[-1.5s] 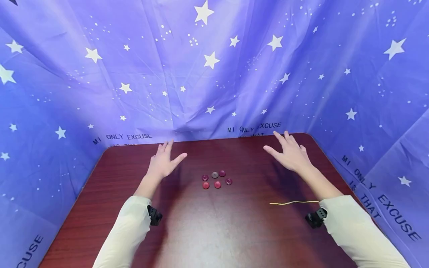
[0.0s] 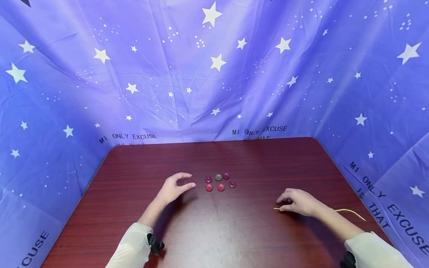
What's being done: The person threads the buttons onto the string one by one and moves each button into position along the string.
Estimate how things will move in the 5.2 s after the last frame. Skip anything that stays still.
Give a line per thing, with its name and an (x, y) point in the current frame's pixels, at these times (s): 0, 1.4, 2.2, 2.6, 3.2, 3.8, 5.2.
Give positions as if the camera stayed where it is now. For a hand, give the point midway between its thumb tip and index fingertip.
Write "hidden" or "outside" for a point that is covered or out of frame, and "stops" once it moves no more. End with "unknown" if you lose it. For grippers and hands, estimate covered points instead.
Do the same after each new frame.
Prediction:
yellow string: (337, 211) (318, 209) (317, 210) (312, 211) (307, 213) (307, 215) (274, 207)
left hand: (195, 182) (210, 190) (213, 189) (213, 188) (213, 189) (213, 191) (212, 183)
right hand: (283, 208) (278, 208) (267, 201) (261, 199) (255, 198) (253, 197) (249, 191)

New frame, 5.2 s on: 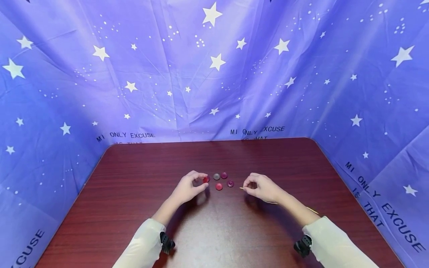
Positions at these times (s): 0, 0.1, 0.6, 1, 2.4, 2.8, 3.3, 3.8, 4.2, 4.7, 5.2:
red button: (206, 180) (207, 180) (210, 181) (214, 182) (221, 187) stops
yellow string: (275, 203) (275, 203) (271, 203) (270, 202) (260, 203) stops
left hand: (210, 182) (210, 182) (214, 183) (217, 185) (224, 189) stops
right hand: (247, 191) (247, 190) (242, 189) (240, 189) (232, 191) stops

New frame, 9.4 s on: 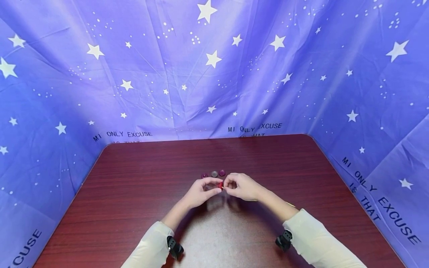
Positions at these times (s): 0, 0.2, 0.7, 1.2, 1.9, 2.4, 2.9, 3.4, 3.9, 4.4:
yellow string: (256, 201) (256, 201) (255, 201) (286, 202) (286, 203) (286, 203) (253, 201) stops

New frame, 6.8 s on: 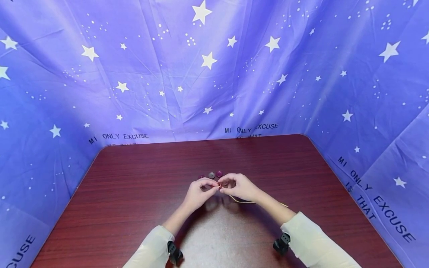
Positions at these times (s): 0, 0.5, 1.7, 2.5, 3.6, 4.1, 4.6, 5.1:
red button: (220, 186) (222, 187) (231, 189) (241, 187) (249, 187) (253, 187) (257, 187) (258, 188)
yellow string: (251, 203) (249, 201) (245, 199) (239, 188) (242, 189) (245, 188) stops
left hand: (222, 188) (219, 189) (215, 192) (212, 193) (209, 196) stops
right hand: (222, 189) (225, 189) (234, 191) (243, 190) (251, 190) (255, 189) (261, 189) (263, 189)

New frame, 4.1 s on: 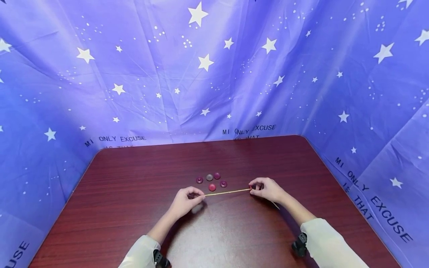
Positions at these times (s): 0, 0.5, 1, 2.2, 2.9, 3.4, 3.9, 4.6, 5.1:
right hand: (253, 190) (259, 190) (261, 191) (234, 187) (219, 193) (215, 196) (215, 197) (216, 196) (219, 194)

